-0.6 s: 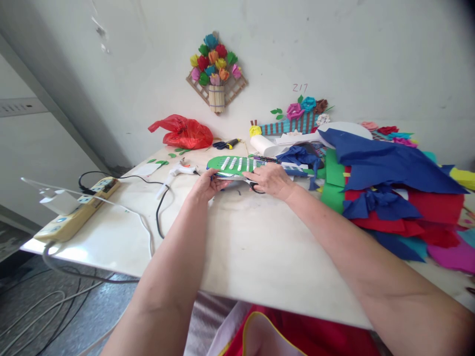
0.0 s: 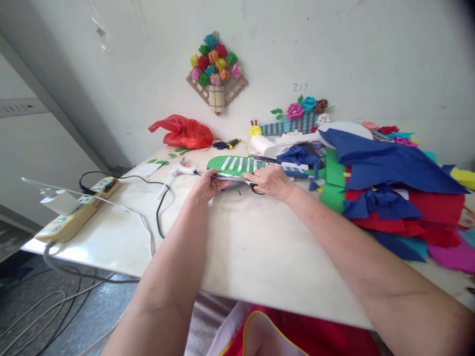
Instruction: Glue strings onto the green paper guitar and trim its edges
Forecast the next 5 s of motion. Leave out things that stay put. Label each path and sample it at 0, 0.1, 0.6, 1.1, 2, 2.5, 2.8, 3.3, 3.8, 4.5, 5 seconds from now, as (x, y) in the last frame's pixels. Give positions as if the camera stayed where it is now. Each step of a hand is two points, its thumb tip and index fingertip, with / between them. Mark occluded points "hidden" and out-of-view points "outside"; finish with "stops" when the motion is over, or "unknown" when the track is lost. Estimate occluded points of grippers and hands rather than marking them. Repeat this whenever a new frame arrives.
green paper guitar: (236, 165) (236, 165) (237, 164) (238, 164) (236, 154) (237, 156) (240, 159) (240, 156) (241, 155) (237, 156) (238, 158)
black-handled scissors: (246, 181) (246, 181) (244, 182) (244, 182) (241, 191) (245, 195) stops
left hand: (220, 173)/(225, 171) (220, 173)/(225, 171) (220, 173)/(226, 171) (220, 173)/(225, 170) (215, 167)/(219, 167) (217, 168)/(220, 171) (214, 168)/(217, 173) (210, 166)/(212, 169) (214, 167)/(216, 172) (204, 166)/(205, 169) (204, 167)/(207, 166)
right hand: (252, 187)/(245, 176) (252, 187)/(246, 177) (251, 189)/(246, 177) (250, 189)/(244, 176) (248, 196)/(247, 189) (251, 199)/(249, 195) (249, 182)/(251, 186) (243, 179)/(247, 186) (266, 157)/(265, 158) (301, 152)/(302, 158) unknown

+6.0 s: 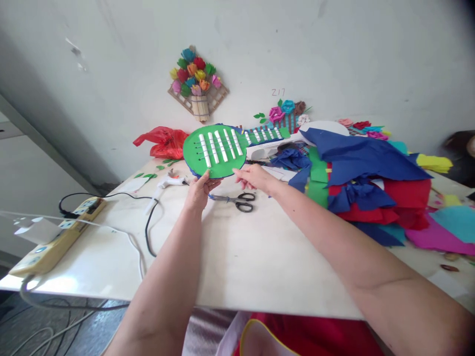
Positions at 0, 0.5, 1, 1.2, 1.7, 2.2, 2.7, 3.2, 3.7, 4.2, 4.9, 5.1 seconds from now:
green paper guitar: (224, 147) (234, 144) (231, 139) (231, 139) (232, 143) (232, 145) (231, 144) (231, 142) (231, 141) (228, 139) (232, 142) (233, 144)
left hand: (210, 171)/(212, 171) (219, 173)/(224, 173) (220, 173)/(224, 173) (220, 173)/(225, 174) (222, 174)/(226, 175) (223, 174)/(228, 177) (223, 173)/(228, 177) (221, 173)/(227, 176) (221, 173)/(228, 176) (220, 173)/(227, 175) (219, 175)/(230, 188) (215, 176)/(223, 186)
right hand: (233, 169)/(238, 182) (231, 173)/(230, 183) (232, 179)/(229, 181) (232, 180)/(228, 182) (234, 180)/(229, 184) (236, 179)/(232, 184) (237, 177)/(231, 183) (240, 178)/(237, 185) (235, 175)/(234, 185) (236, 174)/(234, 181) (245, 163)/(246, 174) (246, 164)/(246, 175)

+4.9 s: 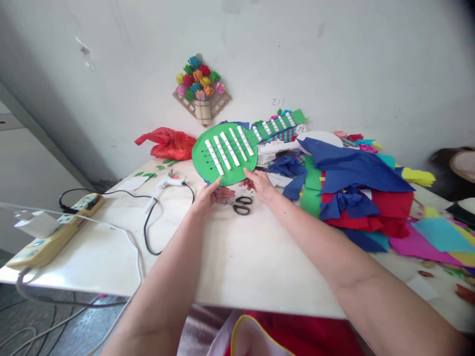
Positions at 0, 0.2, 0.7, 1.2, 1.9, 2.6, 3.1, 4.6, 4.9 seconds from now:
green paper guitar: (233, 147) (234, 149) (231, 151) (232, 144) (233, 142) (232, 143) (233, 145) (213, 153) (215, 157)
black-handled scissors: (235, 204) (235, 204) (235, 204) (235, 204) (235, 204) (235, 204) (235, 204) (262, 187) (256, 175)
left hand: (219, 178)/(229, 191) (215, 178)/(223, 189) (218, 178)/(224, 187) (221, 178)/(228, 187) (220, 177)/(226, 186) (220, 177)/(224, 183) (221, 177)/(225, 183) (204, 174)/(208, 180) (204, 176)/(209, 178)
right hand: (244, 168)/(244, 178) (245, 169)/(245, 179) (236, 174)/(236, 188) (232, 179)/(235, 187) (231, 184)/(234, 188) (233, 185)/(232, 190) (235, 186)/(233, 187) (265, 195)/(262, 192) (256, 186)/(257, 174)

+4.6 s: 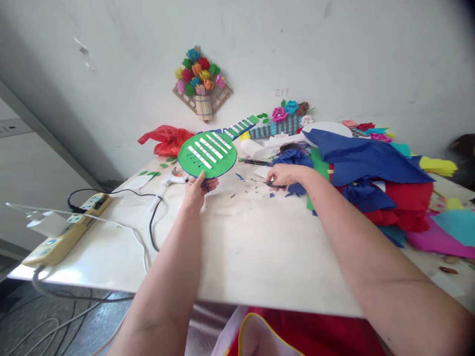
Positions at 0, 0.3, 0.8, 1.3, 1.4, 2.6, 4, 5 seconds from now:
green paper guitar: (215, 149) (217, 153) (226, 158) (228, 163) (228, 164) (232, 165) (230, 169) (229, 169)
black-handled scissors: (266, 182) (259, 170) (248, 177) (245, 180) (245, 181) (241, 183) (239, 185) (238, 185)
right hand: (269, 190)/(266, 188) (260, 181)/(261, 169) (253, 183)/(248, 172) (252, 183)/(245, 174) (252, 183)/(245, 175) (249, 186)/(237, 177) (245, 189)/(235, 178) (244, 190)/(235, 179)

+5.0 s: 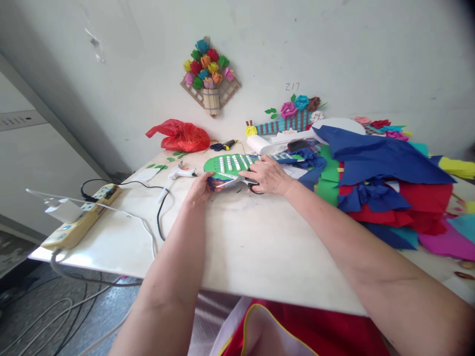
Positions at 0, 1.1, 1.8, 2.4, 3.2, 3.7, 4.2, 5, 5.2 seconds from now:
green paper guitar: (235, 164) (235, 163) (235, 163) (233, 157) (232, 150) (231, 147) (236, 144) (243, 140) (244, 139)
black-handled scissors: (244, 180) (243, 181) (243, 181) (239, 187) (243, 183) (250, 183) (251, 188) stops
left hand: (214, 174)/(218, 174) (215, 173)/(219, 173) (215, 173)/(219, 173) (213, 171)/(216, 171) (216, 167)/(219, 168) (217, 167)/(219, 169) (220, 166)/(222, 169) (224, 167)/(228, 168) (224, 167)/(229, 169)
right hand: (250, 185)/(241, 173) (250, 187)/(240, 173) (250, 183)/(240, 173) (245, 192)/(242, 184) (252, 190)/(244, 185) (258, 189)/(252, 186) (261, 190)/(253, 187) (240, 168)/(241, 179) (241, 170)/(240, 180)

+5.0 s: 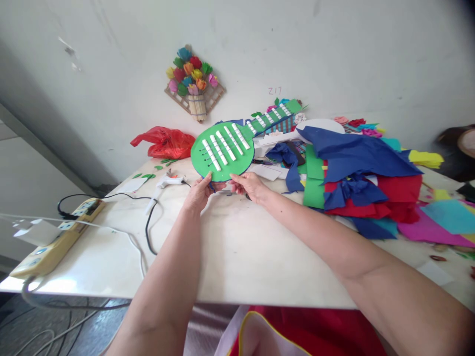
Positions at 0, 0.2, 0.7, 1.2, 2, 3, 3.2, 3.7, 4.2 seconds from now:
left hand: (213, 173)/(218, 174) (213, 173)/(219, 174) (212, 173)/(218, 175) (212, 172)/(216, 175) (215, 174)/(220, 178) (220, 174)/(221, 186) (218, 174)/(220, 186) (221, 174)/(223, 191) (203, 167)/(213, 174)
right hand: (229, 173)/(231, 184) (230, 174)/(231, 184) (229, 181)/(232, 189) (233, 179)/(230, 183) (230, 176)/(231, 190) (228, 176)/(230, 189) (223, 188)/(225, 191) (228, 177)/(229, 186) (229, 180)/(232, 189)

